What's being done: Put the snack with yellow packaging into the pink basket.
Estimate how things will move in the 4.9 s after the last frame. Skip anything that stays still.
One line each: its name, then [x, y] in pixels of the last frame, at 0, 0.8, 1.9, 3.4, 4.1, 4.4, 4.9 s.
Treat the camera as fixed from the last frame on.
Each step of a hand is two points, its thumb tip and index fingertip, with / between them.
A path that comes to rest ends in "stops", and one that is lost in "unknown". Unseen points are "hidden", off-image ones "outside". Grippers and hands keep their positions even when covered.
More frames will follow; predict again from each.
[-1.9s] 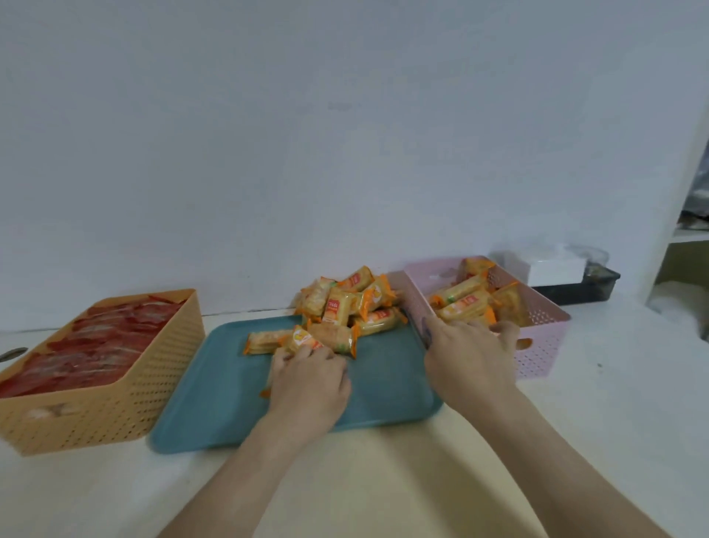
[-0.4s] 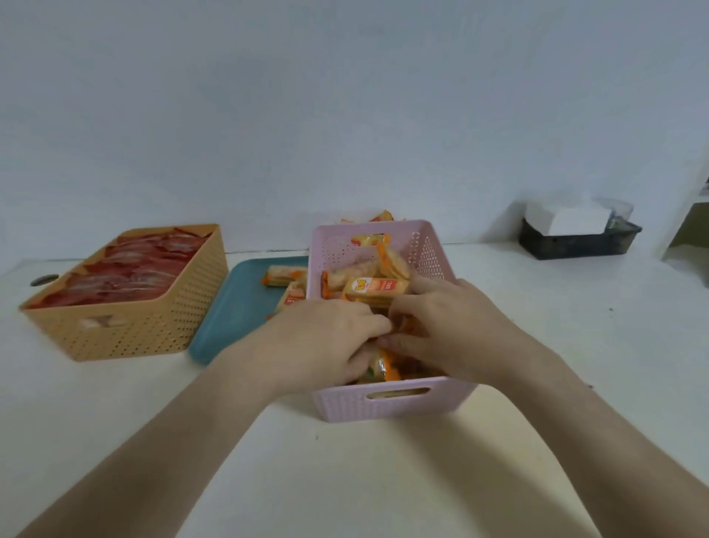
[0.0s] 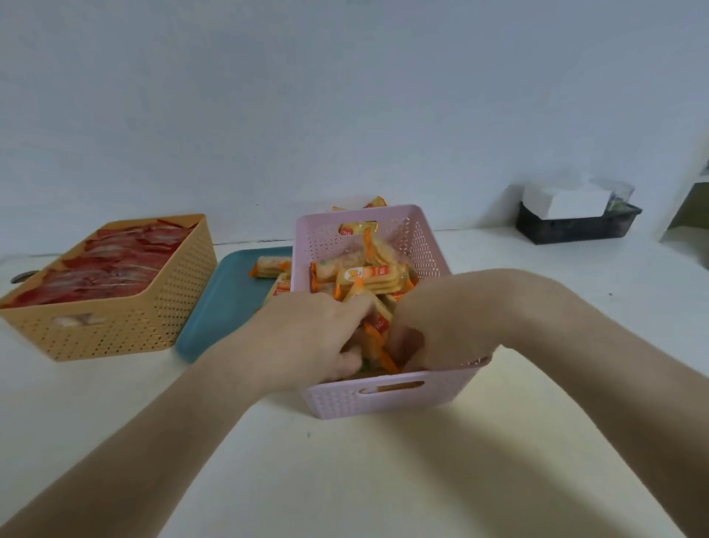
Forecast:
yellow snack packet: [371, 333] [316, 290] [353, 351] [324, 376] stops
yellow snack packet: hidden [362, 363] [393, 348] [391, 368] stops
left hand: [366, 336]/[372, 314] [318, 292]/[325, 254] [369, 369]/[369, 329] [388, 335]/[371, 361] [394, 350]/[370, 368] [409, 416]/[412, 344] [441, 385]/[395, 367]
right hand: [402, 365]/[413, 368] [387, 389]/[355, 383] [403, 345]/[390, 336] [420, 298]/[415, 291] [442, 341]/[426, 348] [399, 411]/[411, 371] [418, 368]/[416, 335]

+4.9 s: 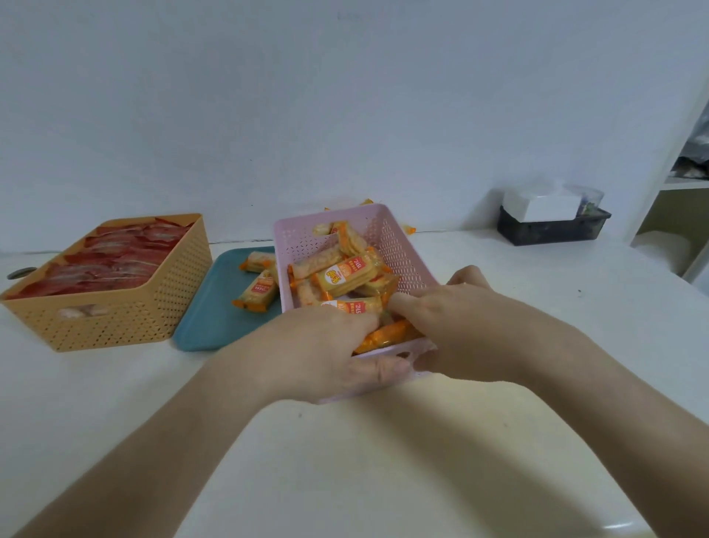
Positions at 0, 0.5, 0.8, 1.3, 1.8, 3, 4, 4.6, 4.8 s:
pink perforated basket: [352, 300] [362, 311] stops
yellow snack packet: hidden [373, 306] [401, 313] [426, 344] stops
yellow snack packet: hidden [344, 271] [359, 275] [337, 310] [316, 334] hidden hidden hidden hidden
yellow snack packet: hidden hidden hidden hidden [353, 301] [398, 342] hidden hidden hidden
yellow snack packet: hidden hidden hidden hidden hidden hidden [410, 286] [415, 329] [420, 331]
left hand: [416, 362]/[378, 350] [358, 320]/[365, 301] [359, 301]/[379, 241] [364, 320]/[350, 306] [328, 323]/[355, 311] [394, 320]/[388, 299] [382, 311]/[372, 329] [402, 352]/[388, 331] [410, 355]/[379, 337]
right hand: [398, 351]/[397, 322] [390, 295]/[390, 305] [396, 340]/[404, 332] [376, 322]/[356, 319] [366, 302]/[360, 302] [411, 346]/[414, 343] [380, 268]/[408, 279] [408, 339]/[389, 325] [410, 347]/[398, 338]

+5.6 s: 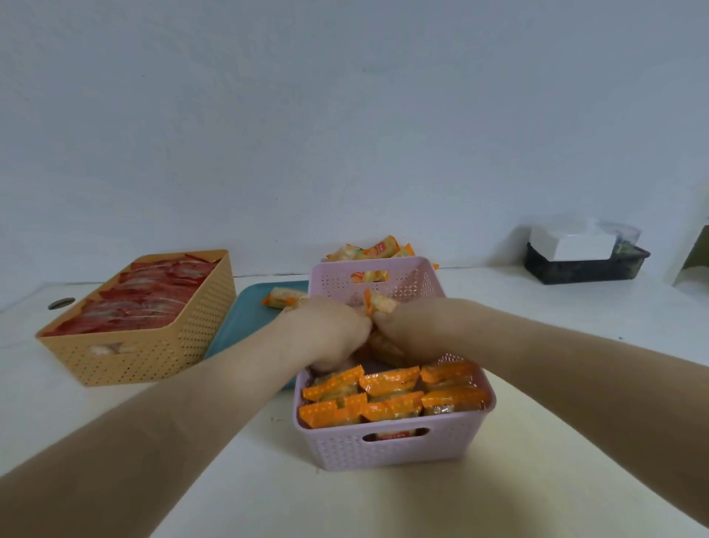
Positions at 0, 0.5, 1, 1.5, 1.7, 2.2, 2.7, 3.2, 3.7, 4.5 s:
yellow snack packet: hidden [346, 339] [334, 373] stops
yellow snack packet: [388, 346] [389, 364] [393, 377] stops
yellow snack packet: [380, 303] [380, 303] [380, 303] [380, 303] [388, 318] [391, 315] [424, 332] [425, 353] [421, 359] [440, 373]
yellow snack packet: hidden hidden hidden hidden hidden [348, 320] [356, 320] [354, 320] [343, 352] [331, 363]
left hand: [350, 350]/[361, 330] [361, 341]/[353, 334] [345, 359]/[361, 357] [380, 374]/[375, 372] [385, 368]/[377, 360] [357, 309]/[353, 311] [366, 312]/[376, 305] [371, 344]/[382, 309] [355, 359]/[363, 335] [338, 330]/[354, 313]
right hand: [379, 348]/[370, 332] [366, 349]/[384, 360] [342, 353]/[385, 370] [373, 367]/[364, 349] [382, 314]/[366, 303] [376, 306]/[358, 275] [404, 329]/[424, 328] [377, 349]/[379, 347] [386, 353]/[378, 359] [419, 296]/[392, 289]

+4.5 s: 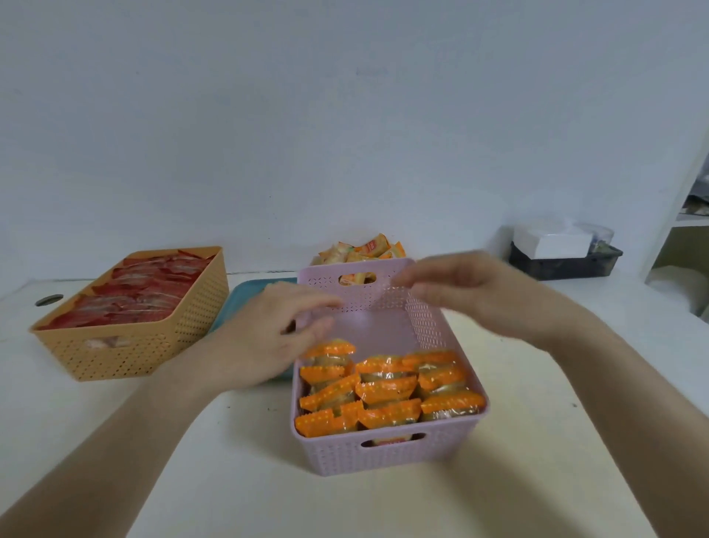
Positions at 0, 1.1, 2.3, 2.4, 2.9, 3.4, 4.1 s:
bunch of yellow snack packets: [361, 251] [353, 246] [360, 302] [361, 301] hidden hidden hidden
left hand: [334, 319]/[349, 304] [351, 277]/[350, 232] [329, 298]/[344, 218] [325, 271]/[342, 230] [370, 337]/[358, 344] [383, 356]/[372, 347] [377, 346]/[369, 349]
right hand: [411, 287]/[385, 280] [358, 252]/[360, 228] [395, 266]/[387, 236] [402, 265]/[389, 253] [377, 332]/[379, 339] [418, 295]/[408, 309] [421, 315]/[396, 315]

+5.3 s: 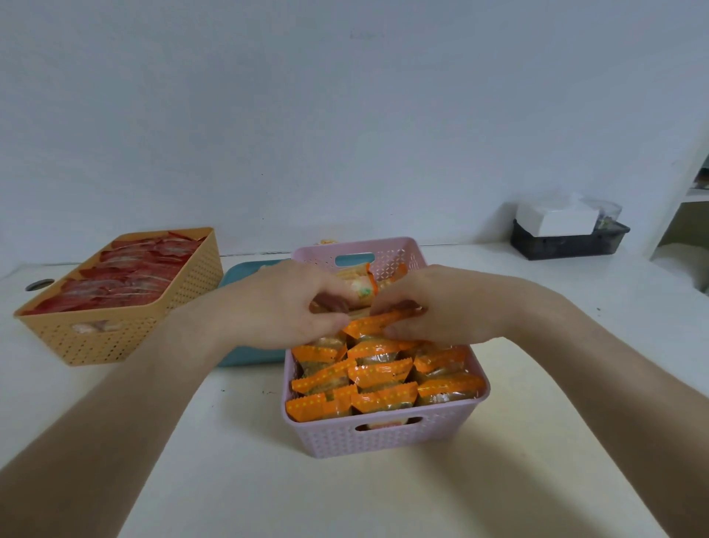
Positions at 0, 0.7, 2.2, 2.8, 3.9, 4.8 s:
left hand: [354, 320]/[370, 307] [345, 286]/[361, 281] [343, 308]/[337, 310] [355, 327]/[364, 297] [352, 309]/[373, 299] [399, 291]/[402, 276]
right hand: [376, 325]/[362, 323] [404, 260]/[378, 271] [353, 275]/[355, 261] [353, 299]/[364, 324] [393, 294]/[376, 301] [400, 286]/[419, 301]

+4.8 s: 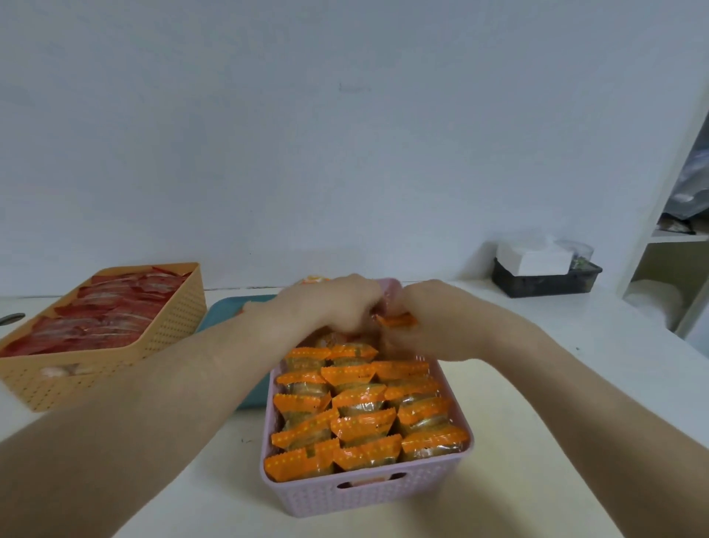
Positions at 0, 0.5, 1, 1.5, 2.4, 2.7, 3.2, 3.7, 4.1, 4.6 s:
left hand: [384, 331]/[387, 315] [388, 323]/[398, 318] [342, 330]/[351, 329] [335, 335]/[341, 342] [324, 324]/[343, 303] [337, 329]/[319, 352] [330, 325]/[330, 326] [359, 315]/[355, 294] [356, 317]/[357, 303] [367, 330]/[369, 332]
right hand: [384, 328]/[403, 345] [385, 331]/[389, 349] [398, 326]/[384, 320] [377, 324]/[372, 317] [375, 319]/[372, 315] [356, 309]/[350, 301] [343, 288]/[346, 282] [344, 325]/[344, 305] [377, 299]/[375, 294] [384, 335]/[365, 315]

